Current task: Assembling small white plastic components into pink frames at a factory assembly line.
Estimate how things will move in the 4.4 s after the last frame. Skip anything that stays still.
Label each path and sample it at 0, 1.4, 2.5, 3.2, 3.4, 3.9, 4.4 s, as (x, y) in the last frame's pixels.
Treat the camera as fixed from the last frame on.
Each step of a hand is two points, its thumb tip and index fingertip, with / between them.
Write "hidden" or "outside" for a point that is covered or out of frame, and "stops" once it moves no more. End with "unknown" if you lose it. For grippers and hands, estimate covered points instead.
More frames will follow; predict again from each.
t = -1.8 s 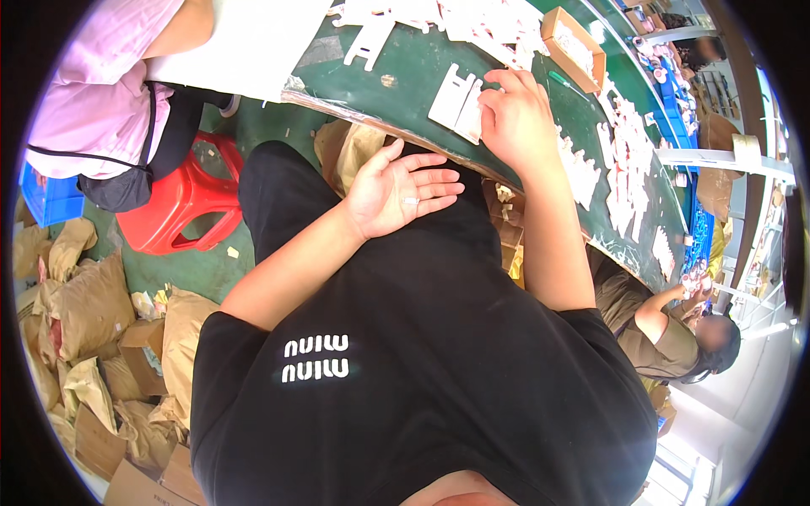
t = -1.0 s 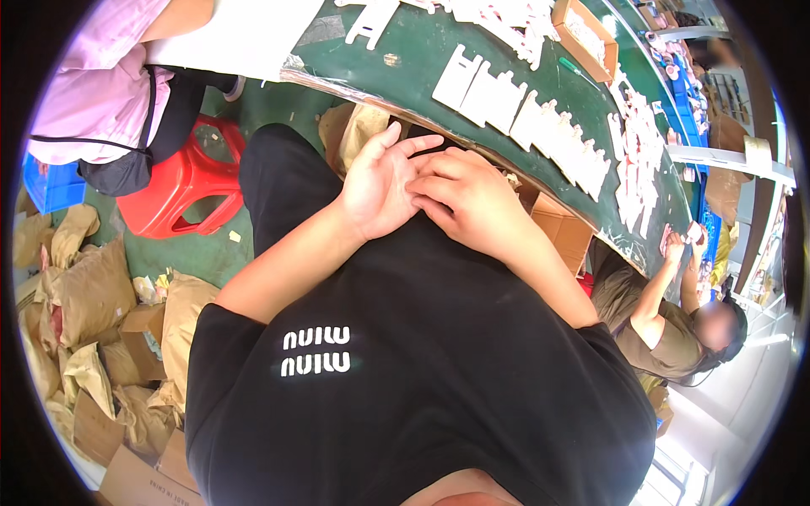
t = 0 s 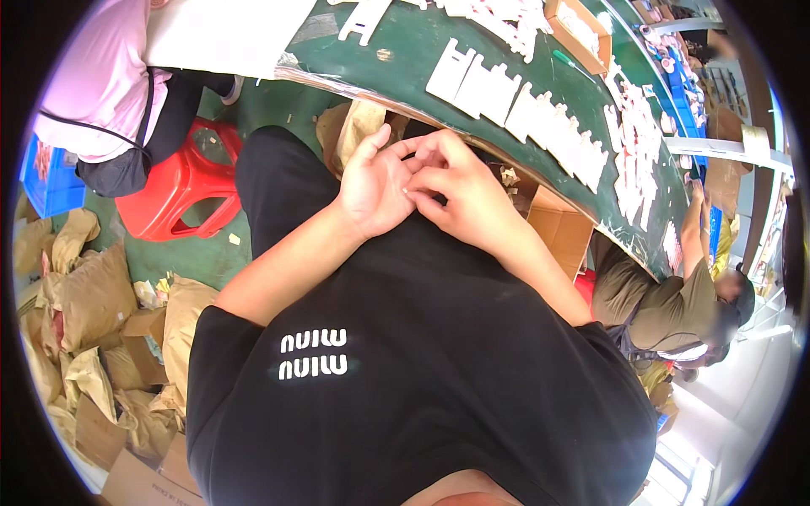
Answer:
green-handled pick tool: (562, 57) (562, 57) (570, 50) (604, 208) (596, 203) stops
left hand: (381, 122)/(432, 141) (384, 129)/(407, 148) (456, 171)/(462, 187) (585, 176)/(595, 157) (577, 175)/(592, 155) (575, 177)/(586, 153) (575, 175)/(585, 155)
right hand: (415, 195)/(415, 188) (465, 66)/(464, 65) (576, 67)/(580, 63) (603, 182)/(598, 172) (591, 185)/(593, 179) stops

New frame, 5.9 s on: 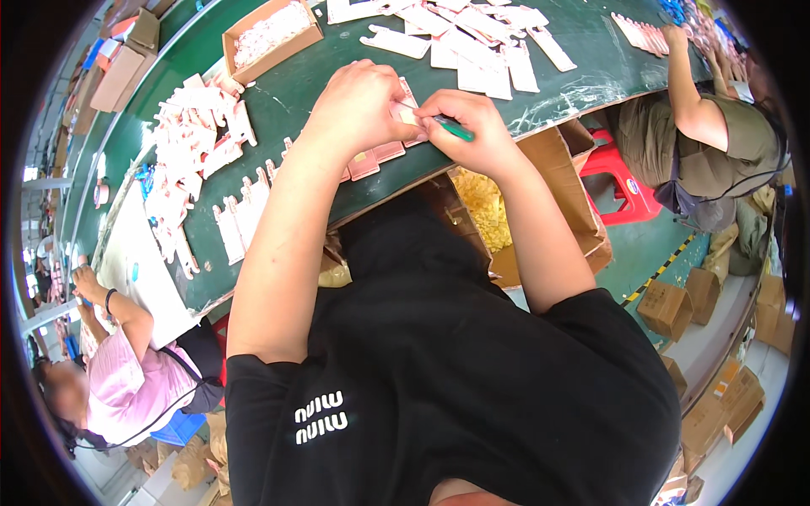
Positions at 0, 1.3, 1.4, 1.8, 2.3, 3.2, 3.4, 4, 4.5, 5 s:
green-handled pick tool: (454, 129) (450, 126) (459, 125) (456, 133) (433, 140) (432, 136) (430, 136) (442, 134) (442, 137) (421, 146)
pink plastic frame: (409, 114) (406, 114) (409, 115) (453, 78) stops
pink plastic frame: (389, 151) (389, 151) (389, 151) (387, 129) (387, 128) (387, 128) (387, 128) (389, 124) (421, 80) (421, 80)
pink plastic frame: (363, 164) (363, 164) (363, 164) (363, 164) (363, 164) (363, 164) (363, 164) (363, 164) (365, 144) (369, 142)
left hand: (413, 131)/(399, 99) (408, 134)/(394, 101) (399, 126)/(384, 93) (383, 136)/(368, 116) (384, 138)/(368, 118) (379, 132)/(375, 112) (379, 131)/(378, 112) (376, 132)/(374, 104) (363, 146)/(347, 123) (368, 145)/(350, 130)
right hand: (430, 121)/(423, 115) (425, 121)/(419, 116) (433, 120)/(426, 113) (434, 109)/(434, 102) (409, 131)/(408, 126) (402, 133)/(400, 126) (401, 132)/(401, 126) (411, 128)/(408, 125) (411, 122)/(408, 115) (393, 141)/(389, 137)

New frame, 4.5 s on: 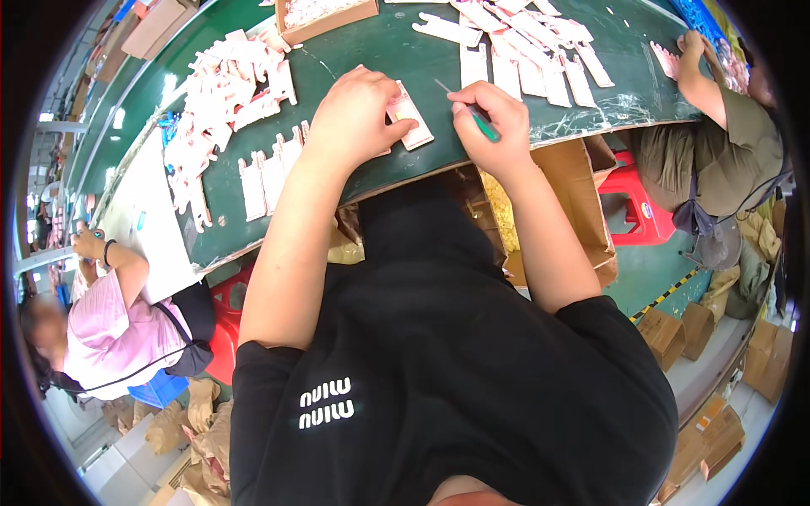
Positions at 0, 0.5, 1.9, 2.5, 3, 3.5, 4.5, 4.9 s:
green-handled pick tool: (485, 125) (463, 131) (459, 132) (453, 131) (467, 131) (463, 126) (442, 135) (444, 135)
pink plastic frame: (410, 119) (414, 118) (413, 120) (412, 120) (409, 117) (441, 58) stops
pink plastic frame: (377, 149) (377, 149) (377, 149) (377, 149) (373, 126) (388, 120) (396, 124) (396, 125)
left hand: (404, 122)/(392, 97) (409, 122)/(394, 104) (404, 120)/(394, 103) (404, 121)/(396, 101) (385, 124)/(374, 97) (379, 127)/(366, 108) (391, 133)/(374, 117) (391, 132)/(374, 116)
right hand: (458, 107)/(456, 99) (437, 121)/(434, 117) (432, 123)/(432, 117) (426, 123)/(424, 120) (435, 120)/(434, 116) (435, 110)/(436, 105) (414, 129)/(414, 122) (416, 132)/(413, 124)

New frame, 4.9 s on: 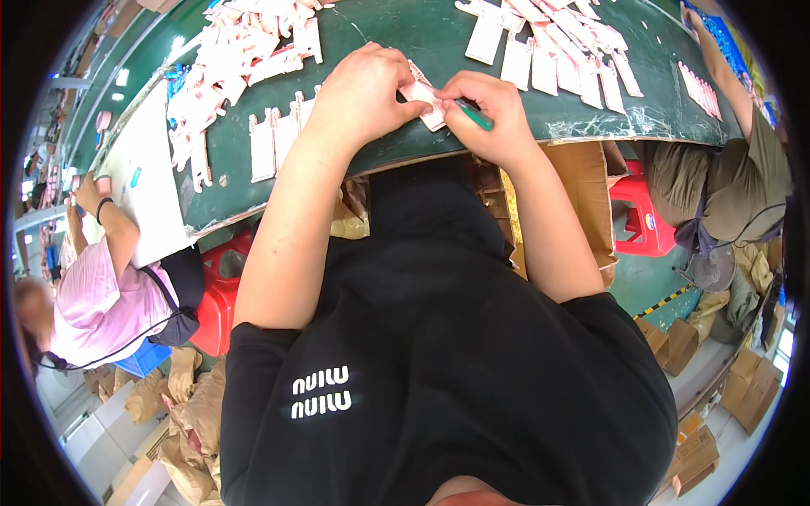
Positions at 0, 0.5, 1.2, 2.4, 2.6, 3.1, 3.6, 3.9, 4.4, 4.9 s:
pink plastic frame: (424, 99) (424, 98) (422, 97) (462, 36) stops
left hand: (417, 105)/(402, 86) (419, 106)/(406, 85) (415, 100)/(404, 82) (403, 107)/(385, 93) (402, 108)/(384, 94) (403, 108)/(388, 93) (404, 108)/(386, 95) (403, 109)/(385, 95) (404, 107)/(385, 92) (403, 108)/(387, 89)
right hand: (446, 108)/(444, 100) (438, 106)/(435, 99) (437, 111)/(431, 108) (437, 94)/(434, 93) (433, 98)/(431, 97) (436, 97)/(433, 95) (434, 103)/(433, 98) (434, 107)/(433, 104) (436, 101)/(434, 99) (425, 105)/(425, 104)

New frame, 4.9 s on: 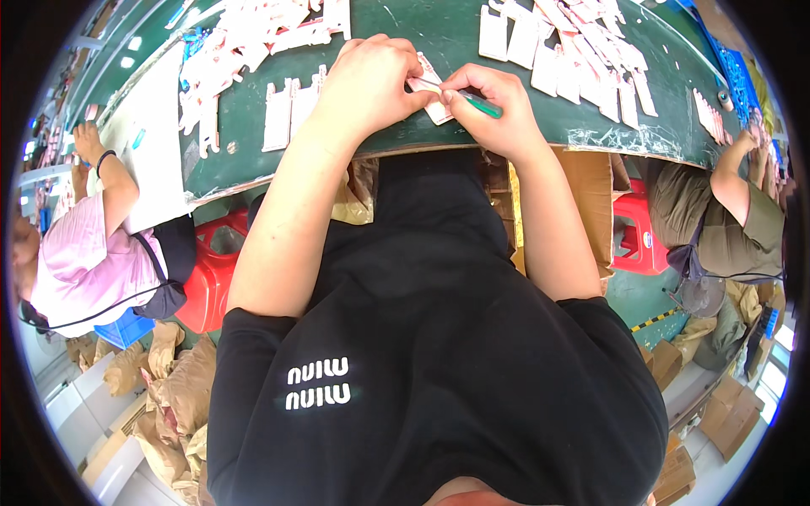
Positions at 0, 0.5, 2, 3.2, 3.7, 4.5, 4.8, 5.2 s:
green-handled pick tool: (482, 106) (478, 106) (467, 109) (463, 105) (473, 108) (480, 122) (515, 84) (455, 113)
pink plastic frame: (432, 92) (430, 92) (445, 8) stops
pink plastic frame: hidden hidden (413, 98) (410, 98) (409, 97) (462, 57) (461, 57) (470, 64)
pink plastic frame: (304, 108) (304, 108) hidden hidden hidden (363, 99) (387, 108) (394, 115)
left hand: (424, 96)/(411, 75) (427, 96)/(411, 77) (410, 100)/(386, 88) (407, 103)/(388, 82) (377, 90)/(374, 69) (360, 100)/(344, 89) (384, 110)/(364, 98) (393, 120)/(371, 108)
right hand: (448, 95)/(449, 95) (447, 97)/(448, 96) (433, 100)/(433, 94) (424, 101)/(425, 98) (437, 98)/(437, 95) (440, 97)/(441, 96) (490, 63)/(490, 64) (418, 103)/(414, 104)

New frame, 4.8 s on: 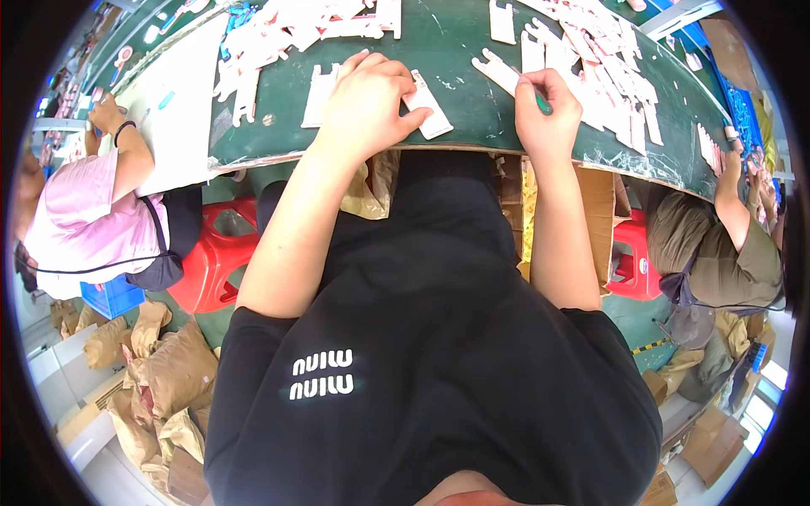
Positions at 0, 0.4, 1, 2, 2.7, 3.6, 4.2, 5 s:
green-handled pick tool: (542, 102) (487, 121) (480, 130) (475, 129) (485, 134) (466, 111) (450, 121) (452, 123)
left hand: (421, 109)/(404, 95) (428, 119)/(409, 105) (427, 115)/(409, 104) (419, 113)/(411, 97) (401, 91)/(395, 74) (408, 107)/(382, 98) stops
right hand: (522, 80)/(522, 81) (454, 107)/(450, 108) (451, 116)/(453, 113) (441, 120)/(444, 118) (456, 125)/(457, 121) (432, 97)/(427, 98) (423, 111)/(426, 110) (423, 111)/(427, 111)

